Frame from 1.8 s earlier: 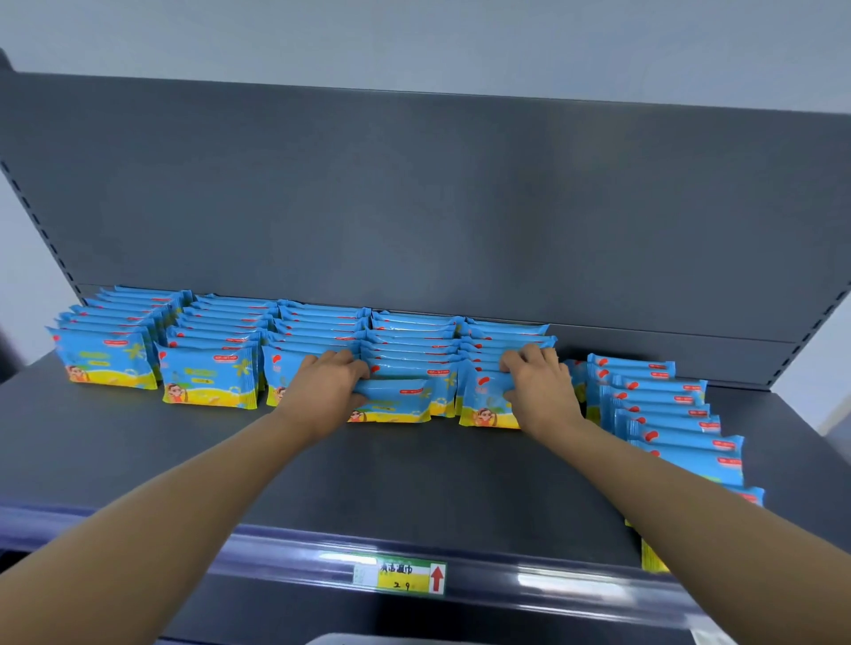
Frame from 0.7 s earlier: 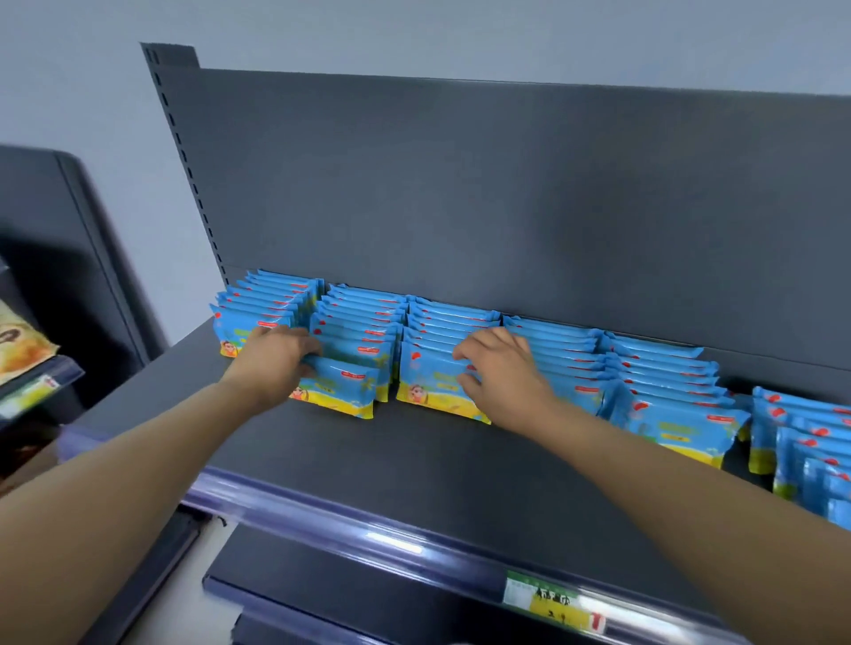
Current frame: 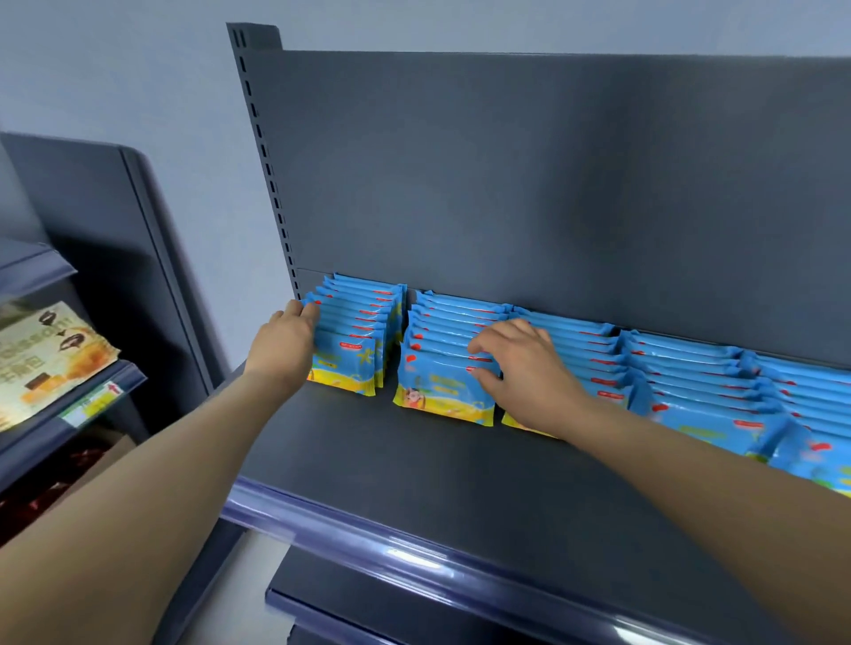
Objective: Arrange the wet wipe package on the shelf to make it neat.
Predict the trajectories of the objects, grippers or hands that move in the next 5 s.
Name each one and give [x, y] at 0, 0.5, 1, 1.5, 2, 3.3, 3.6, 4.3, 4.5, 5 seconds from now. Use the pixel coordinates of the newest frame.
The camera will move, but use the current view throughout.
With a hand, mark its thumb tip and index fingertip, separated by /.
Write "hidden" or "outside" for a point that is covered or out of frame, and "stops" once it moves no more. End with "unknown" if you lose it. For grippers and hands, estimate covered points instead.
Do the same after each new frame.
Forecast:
row of blue wet wipe packs: outside outside outside outside outside outside outside [850, 440] stops
left hand: [296, 342]/[308, 315] [334, 347]/[331, 315] [836, 478]/[837, 424] outside outside outside outside outside outside outside
right hand: [469, 358]/[463, 340] [496, 364]/[487, 344] outside/[844, 403] outside outside outside outside outside outside outside

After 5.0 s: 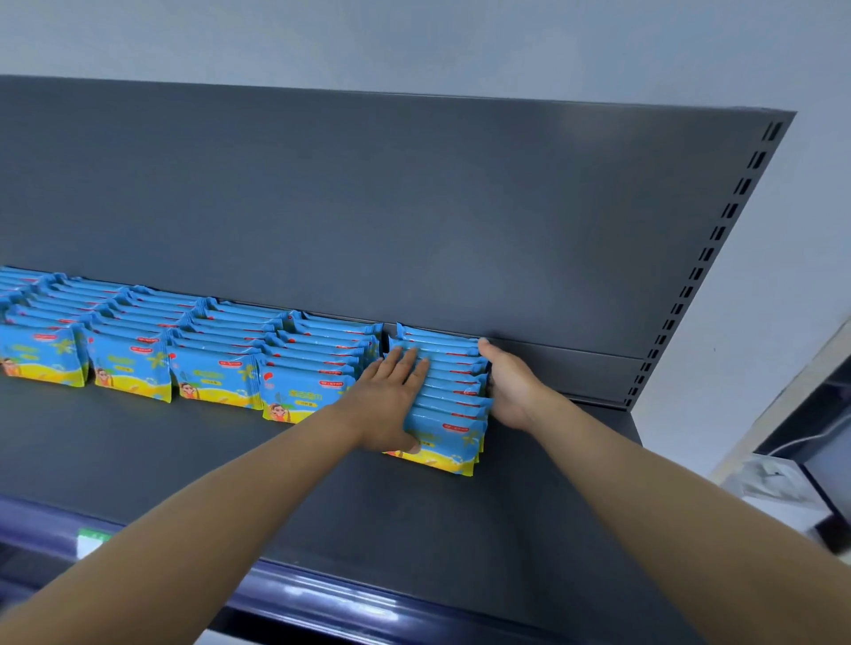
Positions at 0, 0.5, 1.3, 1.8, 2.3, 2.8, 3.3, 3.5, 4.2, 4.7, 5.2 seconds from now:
blue and yellow wet wipe pack: [431, 440] [426, 442] [415, 440] [324, 428] [301, 409] [303, 410] [297, 410] [298, 412] [289, 407] stops
row of blue wet wipe packs: [440, 383] [435, 382] [429, 390] [427, 400] [420, 395] [414, 394] [415, 395] [417, 395] [422, 393] stops
left hand: [426, 441]/[427, 349] [425, 443]/[417, 347] [386, 440]/[406, 404] [305, 410]/[312, 396] [299, 398]/[296, 366] [300, 400]/[322, 361] [296, 401]/[319, 359] [310, 415]/[321, 362] [395, 429]/[386, 341] [390, 431]/[392, 341] [392, 431]/[397, 323]
right hand: [474, 340]/[454, 357] [474, 338]/[446, 358] [447, 381]/[426, 388] [415, 418]/[417, 382] [423, 403]/[399, 385] [416, 408]/[386, 372] [422, 413]/[402, 373] [428, 430]/[438, 372] [444, 434]/[465, 401] [446, 429]/[441, 402] [439, 409]/[445, 358]

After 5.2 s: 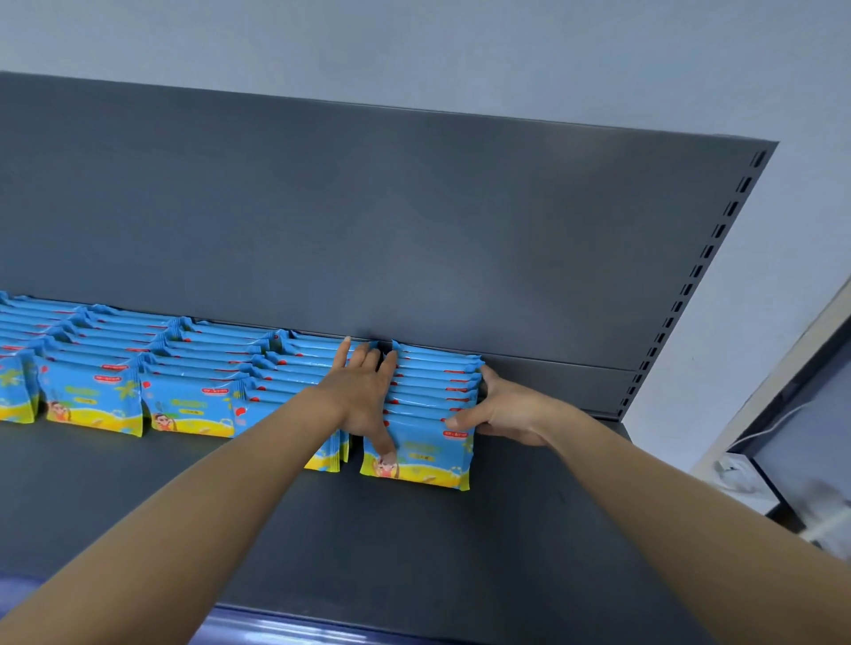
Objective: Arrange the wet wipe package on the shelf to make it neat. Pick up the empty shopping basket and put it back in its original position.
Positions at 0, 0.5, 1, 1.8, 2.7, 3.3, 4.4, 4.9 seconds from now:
left hand: [398, 457]/[396, 342] [401, 451]/[400, 344] [409, 454]/[413, 348] [324, 463]/[346, 354] [301, 435]/[322, 353] outside/[276, 565] outside outside
right hand: [449, 431]/[448, 377] [446, 430]/[451, 373] [443, 432]/[462, 390] [450, 445]/[480, 378] [400, 419]/[417, 367] [401, 623]/[416, 532] outside outside

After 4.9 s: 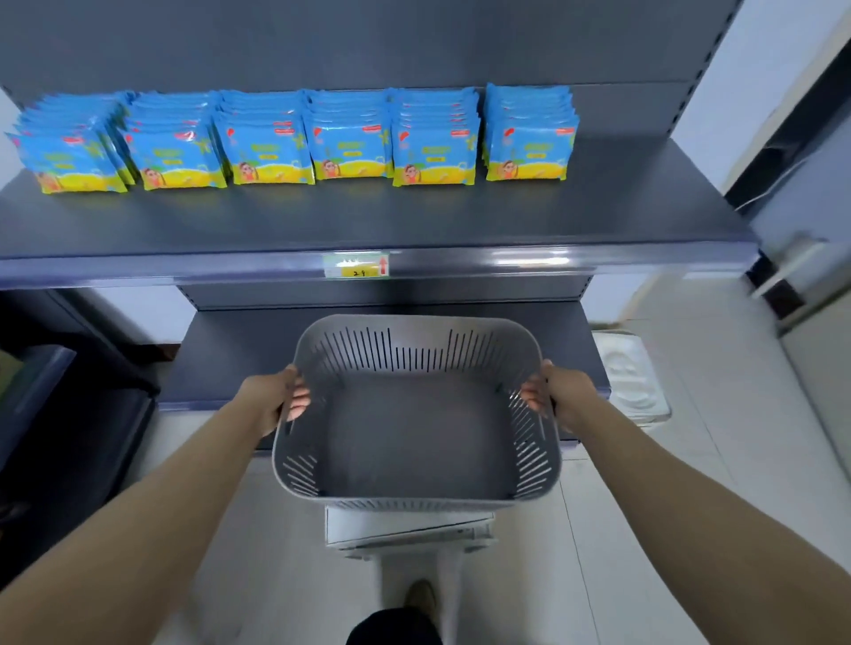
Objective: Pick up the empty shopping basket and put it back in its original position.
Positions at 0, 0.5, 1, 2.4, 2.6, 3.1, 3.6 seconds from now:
gray slotted plastic basket: [418, 415] [626, 462] outside hidden hidden hidden hidden
left hand: [295, 368]/[296, 380] [499, 348]/[511, 368] outside unknown
right hand: [542, 362]/[528, 379] [816, 466]/[808, 479] outside unknown

